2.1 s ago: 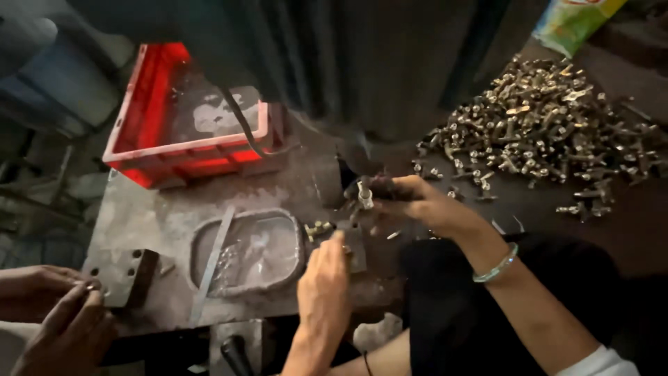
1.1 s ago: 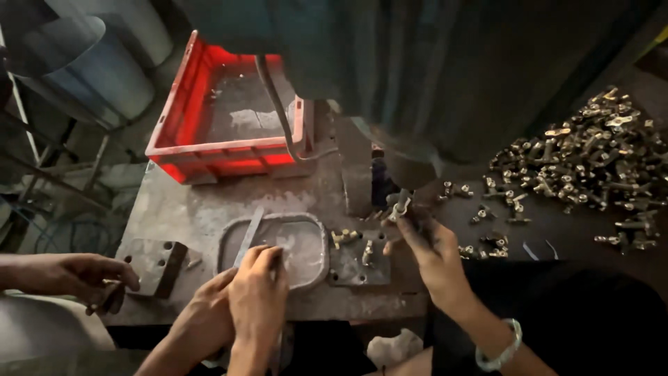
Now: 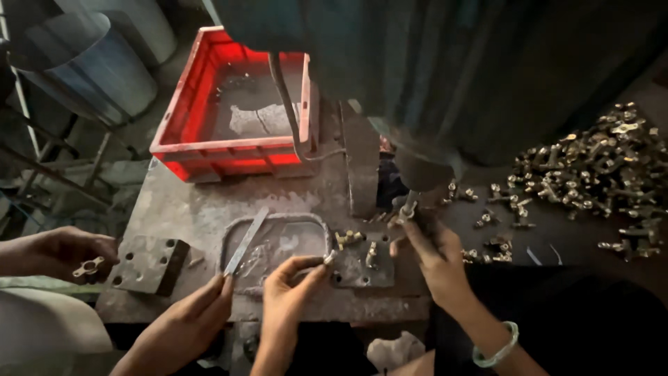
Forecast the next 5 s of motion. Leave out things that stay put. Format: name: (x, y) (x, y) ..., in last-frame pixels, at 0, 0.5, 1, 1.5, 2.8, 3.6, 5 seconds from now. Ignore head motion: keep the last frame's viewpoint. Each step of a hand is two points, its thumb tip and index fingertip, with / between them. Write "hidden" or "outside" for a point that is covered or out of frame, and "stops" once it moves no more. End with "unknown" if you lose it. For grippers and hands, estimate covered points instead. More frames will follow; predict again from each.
dark gripping pad: (422, 217) (424, 218) (422, 218) (422, 216) (421, 219) (422, 346) (391, 294)
small brass fitting: (348, 238) (348, 238) (348, 238) (348, 238) (345, 257) (352, 240) (352, 240)
left hand: (323, 269)/(324, 262) (288, 290)/(293, 271) (276, 299)/(251, 256) (283, 289)/(276, 264) (360, 271)/(345, 247) (359, 319)/(362, 307) (294, 295)/(308, 301)
right hand: (409, 224)/(399, 217) (410, 221)/(399, 217) (406, 221)/(396, 218) (407, 219)/(396, 216) (409, 225)/(399, 222) (417, 358)/(409, 334) (380, 324)/(378, 311)

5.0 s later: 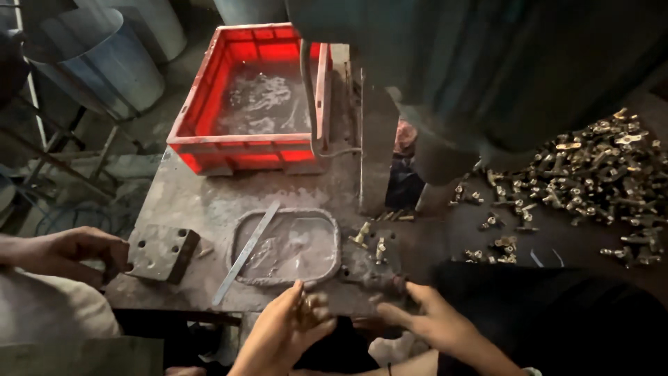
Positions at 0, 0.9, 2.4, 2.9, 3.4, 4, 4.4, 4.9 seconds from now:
dark gripping pad: (392, 289) (418, 248) (406, 204) (403, 199) (404, 201) (412, 198) (407, 200) (405, 194)
flanged brass valve body: hidden (404, 240) (411, 210) (409, 208) (412, 211) (414, 209) stops
left hand: (299, 287)/(313, 293) (402, 249)/(401, 241) unknown
right hand: (382, 318)/(379, 306) (405, 252)/(395, 240) (390, 198)/(392, 208) (393, 198)/(402, 212) (391, 199)/(395, 209) (388, 209)/(401, 209) (392, 201)/(391, 203) (393, 197)/(394, 203)

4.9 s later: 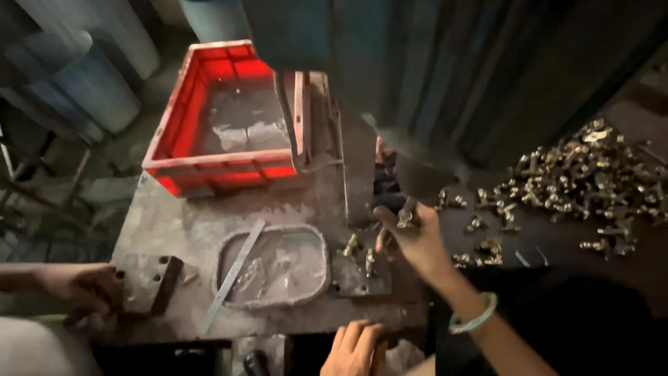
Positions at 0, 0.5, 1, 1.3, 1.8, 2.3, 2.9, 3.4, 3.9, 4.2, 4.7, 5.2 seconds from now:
dark gripping pad: (395, 207) (391, 209) (395, 209) (398, 206) (398, 210) (396, 210) (381, 218) (390, 207) (412, 254) (423, 291) (408, 273) (443, 261)
flanged brass valve body: (406, 216) (403, 221) (407, 219) (406, 215) (409, 220) (408, 220) (409, 228) (404, 220) (417, 263) (396, 288) (388, 280) (414, 271)
tapered brass pin: hidden hidden hidden hidden hidden hidden hidden hidden hidden (384, 282) (389, 288) (396, 296)
small brass fitting: (351, 245) hidden hidden hidden hidden hidden hidden (367, 228) (357, 245) (353, 253) stops
left hand: (380, 343)/(379, 327) (349, 263)/(350, 248) (352, 258)/(354, 249) (353, 259)/(354, 248) (355, 262)/(357, 247) (351, 265)/(352, 252) (379, 256)/(366, 224) (360, 252)/(348, 222) (360, 270)/(367, 244) (390, 290)/(385, 276) (378, 298)/(375, 280) (391, 312)/(381, 296)
right hand: (382, 210)/(384, 215) (378, 212)/(382, 223) (387, 209)/(391, 216) (379, 210)/(382, 223) (384, 207)/(387, 220) (381, 211)/(383, 225) (385, 236)/(382, 230) (377, 230)/(373, 222) (400, 266)/(399, 252) (410, 302)/(408, 276) (404, 290)/(401, 274) (434, 268)/(424, 252)

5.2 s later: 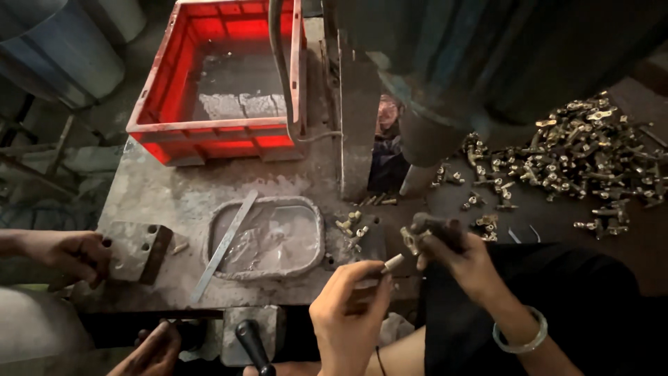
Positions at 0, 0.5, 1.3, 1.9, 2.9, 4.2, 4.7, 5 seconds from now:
dark gripping pad: (438, 232) (430, 235) (438, 251) (415, 258) hidden (424, 247) (389, 240) (423, 248)
flanged brass valve body: (409, 241) (404, 249) (411, 263) (385, 282) hidden (388, 251) (352, 244) (384, 261)
tapered brass pin: (392, 263) (395, 268) (386, 287) (361, 314) (327, 303) (362, 293) (391, 326) (396, 337)
left hand: (387, 278)/(378, 263) (386, 280)/(378, 272) (385, 306)/(368, 294) (363, 332)/(342, 335) (329, 323)/(310, 311) (355, 310)/(345, 290) (391, 342)/(370, 336) (386, 348)/(353, 330)
right hand: (429, 239)/(420, 223) (422, 246)/(412, 237) (434, 259)/(413, 245) (410, 273)/(393, 260) (411, 267)/(408, 261) (401, 251)/(396, 246) (360, 265)/(362, 238) (399, 258)/(391, 239)

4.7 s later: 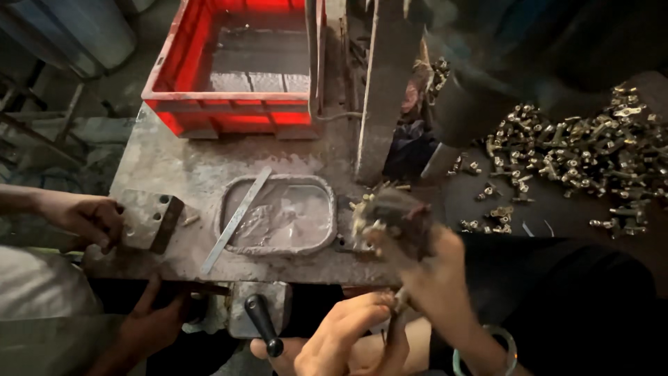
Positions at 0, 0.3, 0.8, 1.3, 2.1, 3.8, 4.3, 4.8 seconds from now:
dark gripping pad: (401, 217) (434, 228) (442, 238) (421, 237) (404, 284) hidden hidden hidden
flanged brass valve body: (362, 219) (393, 239) (404, 248) (396, 240) (385, 267) hidden hidden (190, 55)
tapered brass pin: (400, 300) (405, 310) (409, 318) (405, 310) (364, 308) hidden hidden hidden
left hand: (398, 317)/(379, 308) (393, 321)/(362, 301) (398, 332)/(365, 308) (396, 325)/(373, 308) (388, 282)/(369, 251) (240, 94)/(236, 88) (239, 94)/(234, 90) (180, 50)/(187, 47)
right hand: (370, 241)/(373, 214) (408, 237)/(401, 218) (428, 242)/(413, 231) (409, 239)/(416, 226) (406, 270)/(384, 269) unknown

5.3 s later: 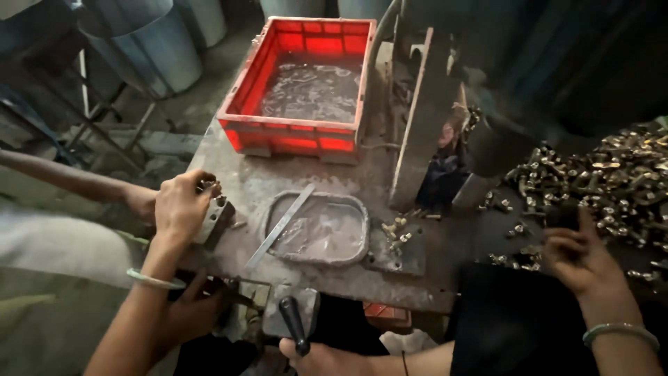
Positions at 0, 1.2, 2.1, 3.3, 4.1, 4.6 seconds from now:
dark gripping pad: (563, 217) (557, 230) (426, 295) (472, 287) (423, 263) (424, 252)
flanged brass valve body: (207, 188) hidden (416, 273) (459, 276) (403, 258) (407, 243)
tapered brass pin: hidden hidden (432, 266) hidden (371, 245) hidden
left hand: (214, 185)/(211, 176) (198, 198)/(206, 180) (419, 275)/(419, 261) (352, 238)/(356, 233) (359, 243)/(363, 237) (404, 246)/(404, 235)
right hand: (586, 214)/(581, 216) (581, 225)/(562, 238) (435, 274)/(420, 285) (461, 287)/(450, 284) (411, 270)/(407, 256) (409, 265)/(407, 248)

